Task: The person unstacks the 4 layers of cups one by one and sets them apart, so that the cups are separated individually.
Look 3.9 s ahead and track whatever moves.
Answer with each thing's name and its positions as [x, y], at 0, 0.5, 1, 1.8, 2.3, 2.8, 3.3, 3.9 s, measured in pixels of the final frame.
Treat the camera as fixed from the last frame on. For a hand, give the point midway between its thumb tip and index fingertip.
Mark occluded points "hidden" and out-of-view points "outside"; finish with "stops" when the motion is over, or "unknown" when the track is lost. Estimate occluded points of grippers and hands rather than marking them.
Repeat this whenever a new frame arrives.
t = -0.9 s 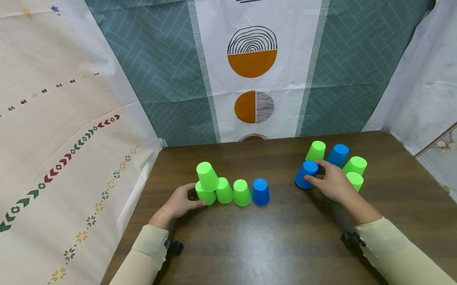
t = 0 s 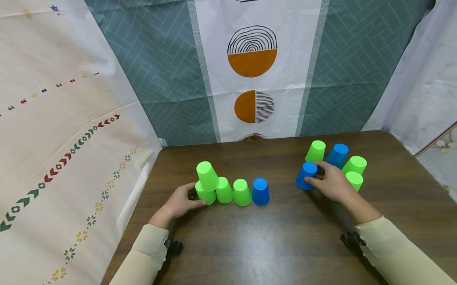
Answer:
right hand: [306, 172] [306, 172] [306, 172] [299, 156] [257, 158] [219, 166] [203, 170] [199, 172]

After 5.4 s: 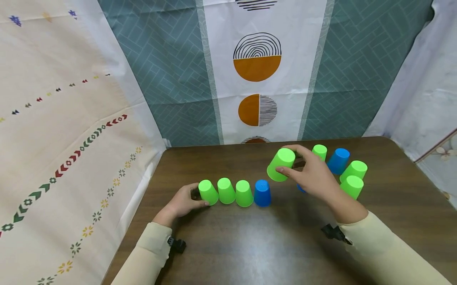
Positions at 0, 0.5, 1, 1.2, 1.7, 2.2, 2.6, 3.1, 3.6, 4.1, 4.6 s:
green plastic cup: [281, 165] [317, 168] [336, 181] [340, 186] [341, 195] [340, 203] [340, 204] [340, 204] [341, 203] [342, 202] [345, 198]
right hand: [279, 159] [316, 162] [337, 176] [341, 181] [341, 190] [339, 198] [337, 200] [337, 200] [337, 199] [338, 199] [346, 195]

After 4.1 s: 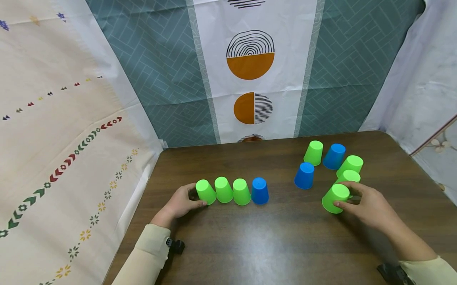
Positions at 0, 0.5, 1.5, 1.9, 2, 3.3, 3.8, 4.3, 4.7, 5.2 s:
blue plastic cup: [260, 191] [260, 191] [260, 191] [260, 191] [259, 191] [293, 198] [299, 199] [303, 198] stops
right hand: [334, 194] [341, 191] [267, 177] [254, 182] [253, 184] [290, 192] [297, 193] [301, 193] stops

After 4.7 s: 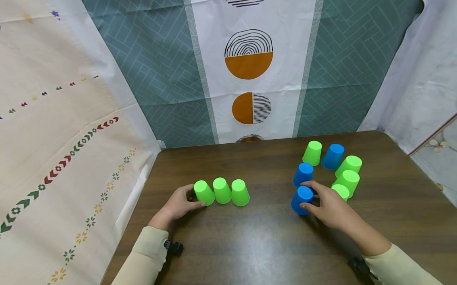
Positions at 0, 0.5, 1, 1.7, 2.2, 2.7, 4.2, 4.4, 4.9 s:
green plastic cup: [240, 192] [240, 192] [240, 192] [240, 192] [240, 192] [240, 192] [279, 183] [305, 179] [363, 175]
right hand: [300, 195] [300, 194] [300, 193] [300, 191] [282, 179] [241, 183] [280, 180] [305, 177] [367, 172]

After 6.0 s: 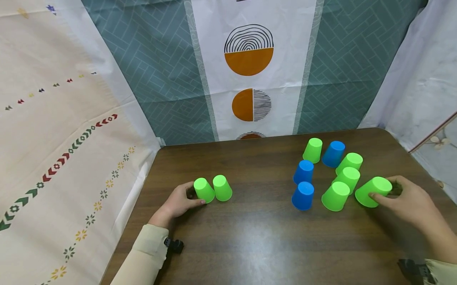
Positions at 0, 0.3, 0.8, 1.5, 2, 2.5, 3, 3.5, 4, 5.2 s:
green plastic cup: [222, 188] [222, 188] [222, 188] [222, 188] [222, 188] [222, 188] [222, 188] [222, 188] [221, 188] [278, 185]
right hand: [379, 189] [372, 191] [368, 191] [368, 192] [369, 188] [342, 170] [261, 184] [228, 182] [217, 186] [277, 182]

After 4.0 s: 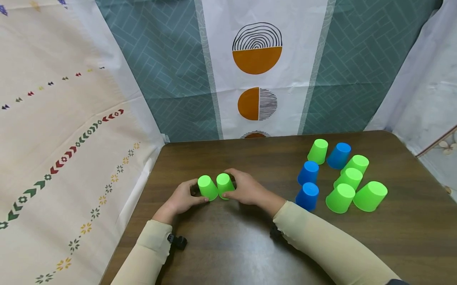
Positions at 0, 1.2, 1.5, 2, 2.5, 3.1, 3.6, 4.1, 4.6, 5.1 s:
green plastic cup: [225, 186] [283, 185] [333, 190] [384, 211] [375, 217] [368, 217] stops
green plastic cup: [208, 188] [208, 188] [208, 188] [208, 188] [208, 188] [208, 188] [208, 188] [208, 188] [227, 185] [270, 182]
left hand: [205, 192] [205, 193] [205, 192] [206, 193] [205, 192] [206, 193] [206, 193] [205, 193] [224, 189] [267, 188]
right hand: [221, 184] [283, 182] [336, 186] [389, 208] [379, 214] [371, 217] stops

